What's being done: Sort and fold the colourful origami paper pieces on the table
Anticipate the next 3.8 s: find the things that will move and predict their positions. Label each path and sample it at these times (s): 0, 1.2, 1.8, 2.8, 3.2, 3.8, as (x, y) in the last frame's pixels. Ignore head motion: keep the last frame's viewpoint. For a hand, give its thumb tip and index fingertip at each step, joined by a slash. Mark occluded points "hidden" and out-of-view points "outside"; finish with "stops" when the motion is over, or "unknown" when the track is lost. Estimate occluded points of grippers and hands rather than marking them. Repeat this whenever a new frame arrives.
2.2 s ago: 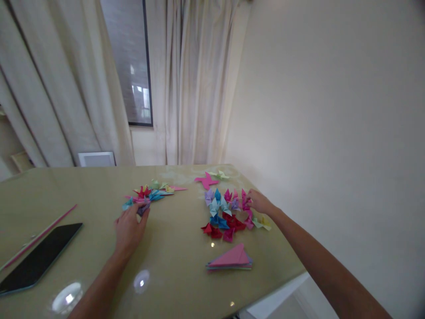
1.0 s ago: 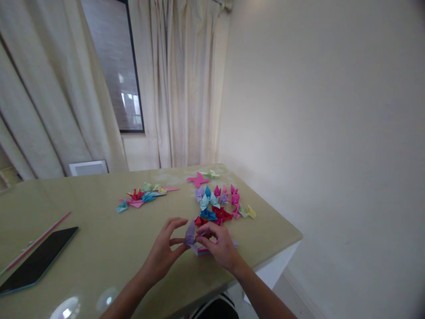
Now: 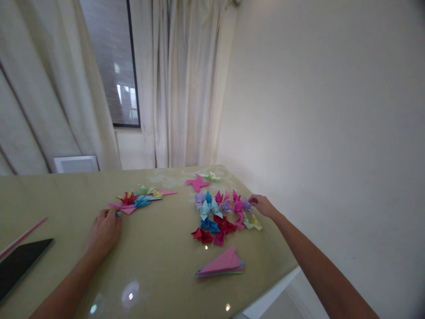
light blue origami crane: (118, 214) (193, 262) (266, 220) stops
blue origami crane: (142, 201) (142, 201) (141, 202) (194, 248) (193, 234) (186, 207)
left hand: (118, 215)/(117, 210) (180, 268)/(190, 247) (142, 207)/(130, 195) (187, 253)/(192, 246) (187, 241)/(191, 244) (130, 222)/(127, 213)
right hand: (253, 204)/(249, 203) (201, 257)/(201, 259) (268, 224)/(268, 223) (195, 241)/(195, 245) (198, 226)/(196, 233) (189, 203)/(190, 204)

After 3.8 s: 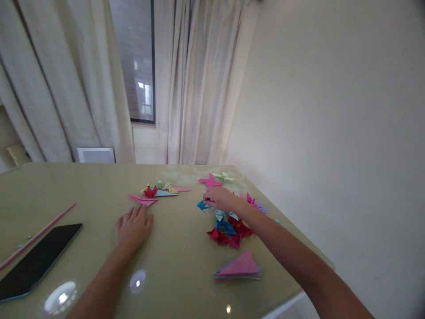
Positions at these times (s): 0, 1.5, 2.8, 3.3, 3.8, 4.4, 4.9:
pink folded paper: (144, 201) (156, 215) (240, 252) stops
red origami crane: (150, 191) (150, 191) (150, 191) (152, 193) (189, 189) (201, 198) (191, 186)
left hand: (148, 215)/(145, 206) (158, 214)/(156, 215) (198, 231)/(199, 228) (153, 196)/(152, 192) (184, 186)/(184, 187) (201, 194)/(200, 195) (190, 184)/(189, 185)
right hand: (205, 203)/(206, 203) (197, 194)/(197, 196) (256, 250)/(252, 244) (257, 252)/(255, 250) (260, 250)/(255, 244) (208, 192)/(207, 184) (196, 179)/(198, 178)

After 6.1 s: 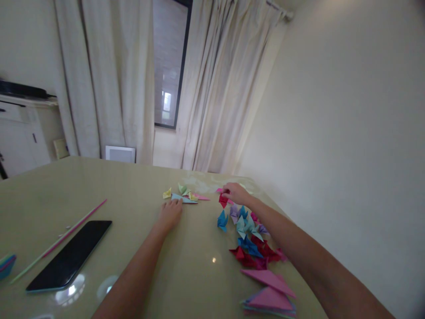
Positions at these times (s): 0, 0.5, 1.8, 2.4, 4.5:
red origami crane: (223, 199) (221, 207) stops
light blue and red folded papers: (185, 200) (189, 215) (186, 234) (176, 242) outside
left hand: (178, 207)/(183, 202) (182, 218)/(180, 211) (196, 248)/(199, 236) (208, 262)/(204, 271) outside
right hand: (223, 195)/(224, 196) (218, 206)/(221, 205) outside outside unknown

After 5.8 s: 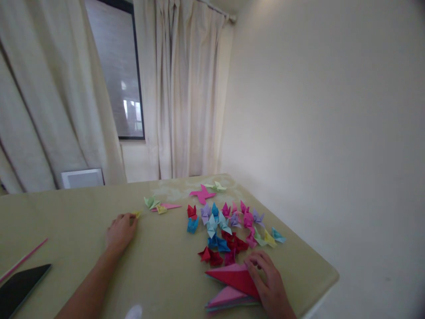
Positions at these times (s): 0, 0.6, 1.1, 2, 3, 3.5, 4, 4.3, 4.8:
yellow origami crane: (136, 215) (194, 241) (195, 246) stops
yellow origami crane: (161, 209) (161, 209) (161, 209) hidden (287, 223) (283, 230) stops
pink folded paper: (170, 206) (170, 206) (170, 206) (170, 206) (170, 206) (170, 219) (163, 231) (184, 210) (228, 254)
pale green origami crane: (150, 203) (150, 203) (150, 203) (150, 203) (150, 203) (150, 203) (160, 223) stops
left hand: (136, 217)/(135, 218) (189, 240)/(188, 244) (175, 220)/(175, 223) (209, 294)/(213, 306) (156, 215)/(153, 203) (162, 220)/(163, 220) (151, 235)/(156, 235) (176, 212)/(178, 215) (159, 223)/(157, 212)
right hand: (247, 259)/(244, 264) (250, 256)/(249, 266) (249, 256)/(250, 270) (220, 292)/(214, 267) (292, 226)/(294, 229) (288, 233)/(289, 236) (289, 229)/(289, 225) (226, 218)/(223, 211) (219, 240)/(217, 246)

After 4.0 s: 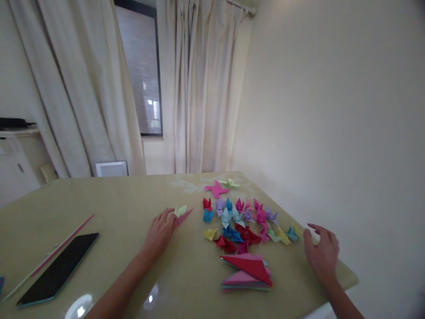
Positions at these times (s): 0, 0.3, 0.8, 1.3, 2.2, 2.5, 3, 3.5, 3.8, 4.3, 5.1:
pink folded paper: (183, 218) (203, 200) (242, 243) (243, 252) stops
pale green origami crane: (181, 211) (180, 211) (180, 212) (184, 205) (191, 207) (193, 209) (196, 212) stops
pale green origami crane: (175, 194) (175, 194) (175, 194) (175, 194) (170, 227) (175, 215) (191, 195) (210, 206) (209, 224) (194, 235) (202, 240)
left hand: (173, 221)/(176, 221) (197, 201)/(198, 205) (179, 212)/(177, 202) (180, 211)/(182, 205) (164, 234)/(166, 225) (171, 225)/(173, 218) (190, 203)/(198, 196) (214, 223)/(219, 207) (216, 240)/(217, 223) (204, 243)/(200, 236) (210, 244)/(211, 238)
right hand: (305, 229)/(306, 226) (242, 210)/(238, 204) (235, 229)/(233, 235) (231, 230)/(230, 231) (198, 206)/(197, 206) (197, 207)/(197, 207) (193, 194)/(195, 195) (216, 206)/(218, 209) (214, 222)/(216, 224) (266, 229)/(261, 231) (288, 231)/(286, 232)

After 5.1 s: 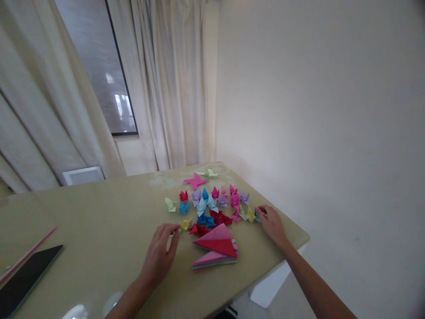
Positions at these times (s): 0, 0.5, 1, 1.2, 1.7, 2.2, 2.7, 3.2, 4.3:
light blue origami crane: (258, 215) (256, 216) (255, 216) (254, 218) (253, 223) (250, 227) (248, 230) (238, 226) hidden
pink folded paper: hidden (224, 235) (228, 246) (225, 251) hidden hidden hidden hidden hidden
light blue and red folded papers: (219, 247) (228, 248) (233, 256) (229, 261) (217, 263) stops
pink folded paper: (216, 234) (223, 232) (226, 242) (224, 248) (214, 248) stops
stack of folded papers: (212, 260) (227, 258) (227, 259) (224, 265) (214, 271) stops
yellow origami crane: (251, 215) (250, 216) (247, 221) (245, 223) (244, 224) (242, 226) (241, 229) (233, 228) (234, 238)
pale green origami crane: (243, 214) (243, 214) (243, 214) (242, 214) (242, 216) (238, 221) (237, 224) (231, 222) (232, 225)
left hand: (181, 233)/(183, 227) (225, 263)/(221, 231) (222, 265)/(222, 251) (215, 267)/(218, 251) (200, 239)/(202, 229) (199, 237)/(196, 221) (206, 231)/(197, 222) (206, 230)/(200, 210) (208, 238)/(202, 214)
right hand: (257, 208)/(257, 210) (252, 209)/(254, 209) (247, 214)/(250, 216) (246, 216)/(248, 213) (242, 221)/(241, 212) (240, 231)/(236, 216) (239, 239)/(231, 215) (226, 232)/(221, 213) (228, 235)/(220, 214)

